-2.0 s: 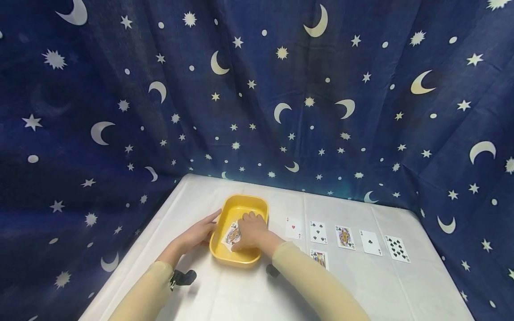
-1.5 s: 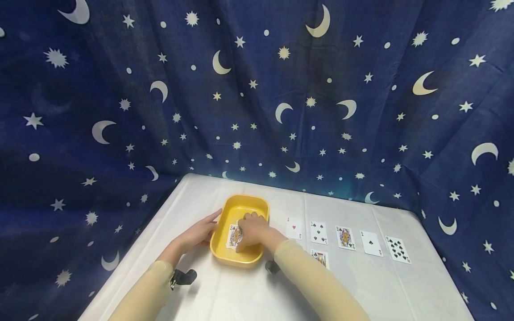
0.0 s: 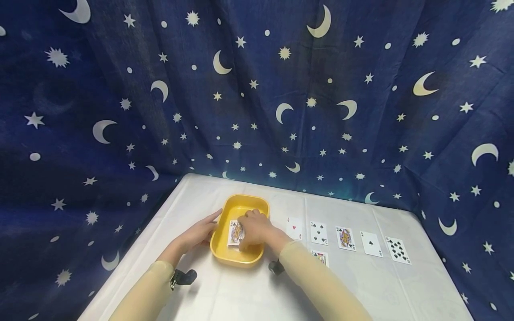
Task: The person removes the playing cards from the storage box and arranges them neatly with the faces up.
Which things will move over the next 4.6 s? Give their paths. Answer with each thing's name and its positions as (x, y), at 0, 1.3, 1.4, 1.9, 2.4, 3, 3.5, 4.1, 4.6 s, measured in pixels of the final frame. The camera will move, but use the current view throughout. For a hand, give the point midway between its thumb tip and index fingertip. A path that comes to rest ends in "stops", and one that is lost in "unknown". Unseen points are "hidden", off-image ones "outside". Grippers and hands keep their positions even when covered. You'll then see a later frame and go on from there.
jack of clubs playing card: (237, 233) (297, 225) (303, 226) (332, 248) (346, 264) (352, 271) stops
right hand: (240, 236) (300, 226) (306, 228) (336, 249) (350, 266) (355, 276) stops

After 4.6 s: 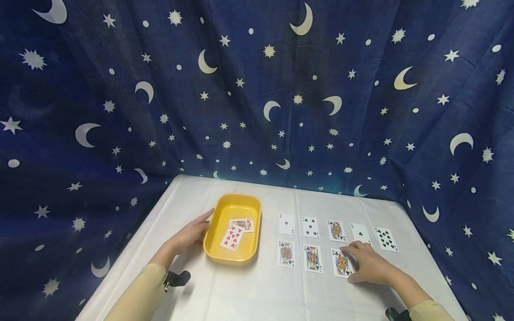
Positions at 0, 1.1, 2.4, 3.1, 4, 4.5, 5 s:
right hand: (346, 268) (296, 228) (234, 238) stops

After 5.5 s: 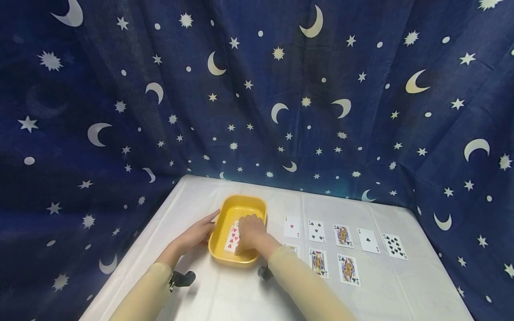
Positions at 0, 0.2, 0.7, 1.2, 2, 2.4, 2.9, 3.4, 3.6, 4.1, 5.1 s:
nine of hearts playing card: (234, 239) (234, 239) (235, 239) (264, 225) (349, 239) (371, 259) (377, 272) (379, 275) stops
right hand: (239, 241) (238, 242) (241, 242) (268, 227) (354, 242) (376, 263) (384, 276) (384, 280) (385, 279) (385, 280) (332, 234)

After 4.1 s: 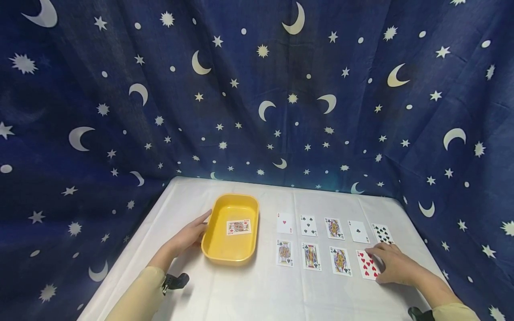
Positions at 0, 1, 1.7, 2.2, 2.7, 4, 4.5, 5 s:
jack of hearts playing card: (239, 227) (239, 227) (239, 227) (233, 228) (232, 228) (224, 233) stops
right hand: (375, 269) (323, 228) (254, 217) (237, 235) (231, 243) (230, 242) (228, 236) (228, 235)

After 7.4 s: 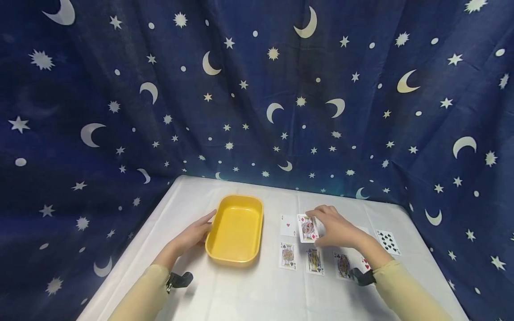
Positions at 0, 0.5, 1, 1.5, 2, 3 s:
jack of hearts playing card: (308, 228) (357, 244) (384, 260) (396, 270) (400, 273) (403, 276)
right hand: (313, 230) (363, 248) (391, 264) (403, 274) (407, 278) (409, 281)

